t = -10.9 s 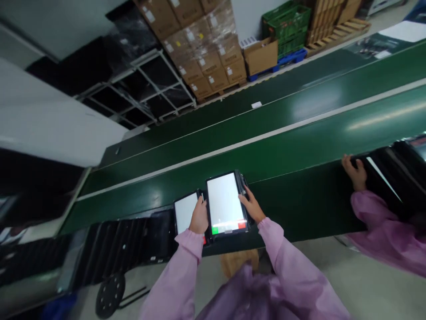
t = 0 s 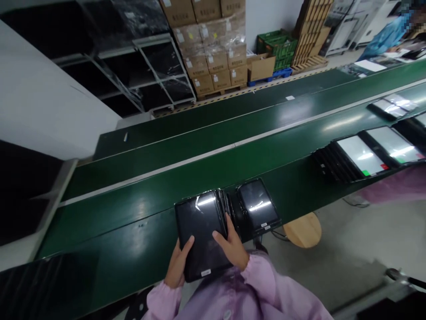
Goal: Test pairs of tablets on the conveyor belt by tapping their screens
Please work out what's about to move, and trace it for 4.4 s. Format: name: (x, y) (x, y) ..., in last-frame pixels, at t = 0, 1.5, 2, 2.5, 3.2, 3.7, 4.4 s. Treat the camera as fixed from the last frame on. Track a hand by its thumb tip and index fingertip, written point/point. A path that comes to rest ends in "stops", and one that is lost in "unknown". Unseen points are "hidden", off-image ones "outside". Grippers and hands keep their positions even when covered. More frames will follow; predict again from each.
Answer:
stack of black tablets: (202, 235) (213, 223) (216, 222) (219, 221) (220, 224) (220, 220) (220, 220)
left hand: (192, 233)/(190, 226) (203, 226)/(205, 225) unknown
right hand: (215, 232)/(225, 210) (273, 191)/(269, 191) (266, 190)/(261, 198) (271, 182)/(267, 186) (262, 185)/(263, 180) (276, 213)/(276, 202) (272, 218)/(278, 202)

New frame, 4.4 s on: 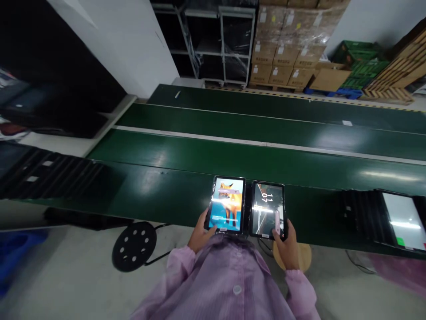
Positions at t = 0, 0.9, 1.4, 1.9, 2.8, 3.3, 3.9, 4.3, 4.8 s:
right hand: (275, 230)/(287, 218) (275, 234)/(285, 223) (268, 231)/(276, 218) (258, 227)/(258, 215) (273, 227)/(276, 217) (268, 227)/(272, 216) (278, 236)/(286, 224) stops

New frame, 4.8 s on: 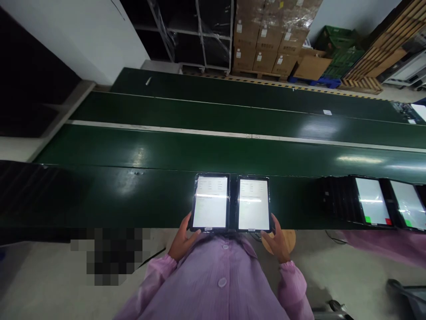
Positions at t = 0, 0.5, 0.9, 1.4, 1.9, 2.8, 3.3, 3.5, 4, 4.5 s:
left hand: (198, 229)/(191, 212) (200, 220)/(192, 211) (201, 217)/(192, 210) (197, 215)/(192, 211) unknown
right hand: (262, 230)/(271, 214) (260, 219)/(270, 211) (260, 218)/(270, 211) (262, 219)/(271, 212) (260, 224)/(271, 211) (248, 221)/(253, 208) (251, 216)/(253, 206) stops

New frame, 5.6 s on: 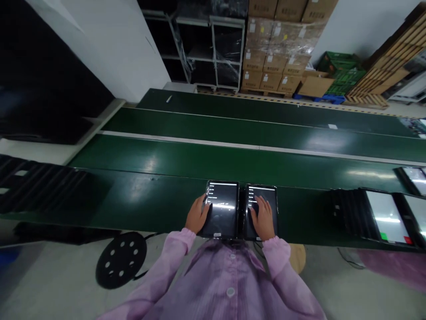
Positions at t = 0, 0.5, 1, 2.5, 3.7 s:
left hand: (207, 203)/(207, 194) (204, 205)/(205, 202) (206, 206)/(205, 203) (208, 201)/(207, 190) (204, 207)/(202, 201)
right hand: (253, 208)/(253, 198) (279, 215)/(281, 211) (280, 216)/(278, 213) (254, 204)/(255, 193) (240, 216)/(245, 201)

